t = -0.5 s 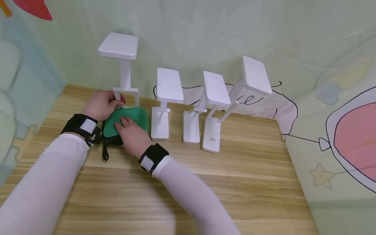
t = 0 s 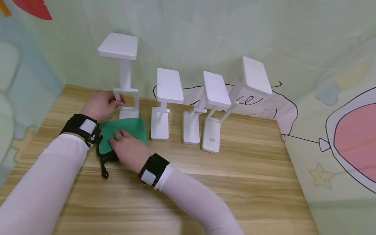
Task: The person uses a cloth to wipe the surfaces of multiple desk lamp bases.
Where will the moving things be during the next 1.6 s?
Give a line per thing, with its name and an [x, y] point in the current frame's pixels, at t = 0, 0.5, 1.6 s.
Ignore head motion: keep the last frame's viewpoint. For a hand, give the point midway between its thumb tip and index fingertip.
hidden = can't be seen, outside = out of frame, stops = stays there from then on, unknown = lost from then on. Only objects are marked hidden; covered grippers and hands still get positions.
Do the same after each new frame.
green cloth with black trim: [122, 137] [127, 125] [127, 134]
right hand: [119, 143] [125, 129] [125, 138]

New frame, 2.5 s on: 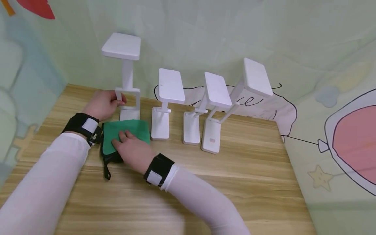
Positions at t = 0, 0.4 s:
green cloth with black trim: [125, 139] [125, 125]
right hand: [123, 144] [124, 131]

